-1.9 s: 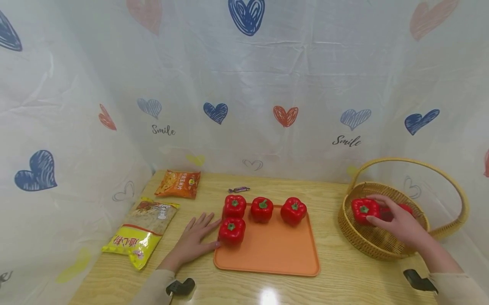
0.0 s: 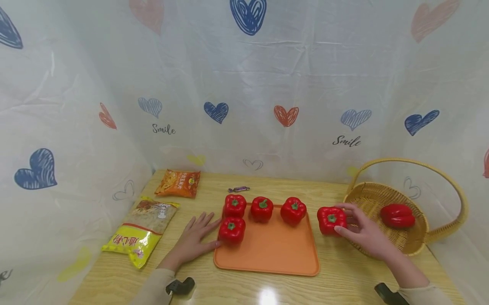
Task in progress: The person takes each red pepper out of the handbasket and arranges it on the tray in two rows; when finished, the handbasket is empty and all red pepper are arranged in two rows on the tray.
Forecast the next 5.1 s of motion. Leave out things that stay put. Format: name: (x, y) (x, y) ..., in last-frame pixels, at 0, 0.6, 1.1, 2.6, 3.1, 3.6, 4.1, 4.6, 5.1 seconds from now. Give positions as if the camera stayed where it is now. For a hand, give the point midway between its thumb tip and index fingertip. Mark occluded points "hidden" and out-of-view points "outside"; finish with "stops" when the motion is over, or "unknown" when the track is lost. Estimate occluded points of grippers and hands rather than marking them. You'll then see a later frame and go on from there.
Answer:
red bell pepper: (332, 220) (315, 226) (299, 230) (264, 231) stops
right hand: (335, 219) (316, 224) (300, 229) (265, 230) (265, 229) (266, 230) (278, 231) (294, 233) (318, 226)

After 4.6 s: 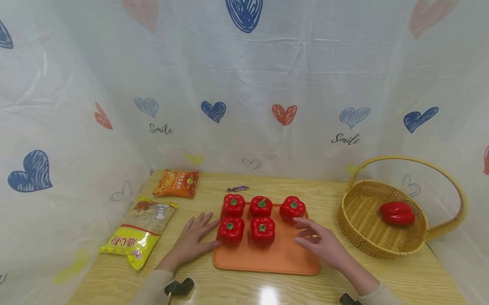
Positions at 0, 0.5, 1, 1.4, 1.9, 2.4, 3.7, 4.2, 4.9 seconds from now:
red bell pepper: (397, 213) (397, 213) (397, 213) (397, 213) (396, 214) (395, 214) (382, 218) stops
right hand: (293, 232) (317, 225) (343, 217) (359, 212) (377, 206) (389, 202) (380, 204) (382, 209) (379, 210)

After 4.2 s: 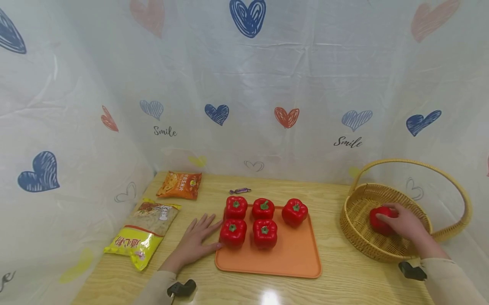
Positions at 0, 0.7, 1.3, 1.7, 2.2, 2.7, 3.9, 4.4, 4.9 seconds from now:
red bell pepper: (384, 220) (382, 220) (381, 220) (379, 220) (378, 220) (378, 217) (370, 216) (357, 219) (345, 222)
right hand: (384, 212) (381, 213) (380, 214) (380, 215) (379, 216) (380, 215) (372, 220) (360, 223) (347, 230)

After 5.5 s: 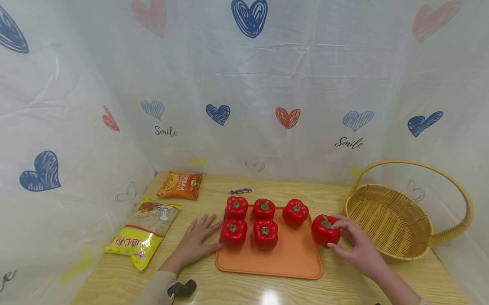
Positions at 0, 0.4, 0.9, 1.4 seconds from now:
red bell pepper: (326, 230) (315, 234) (304, 239) hidden
right hand: (329, 240) (317, 245) (306, 249) unknown

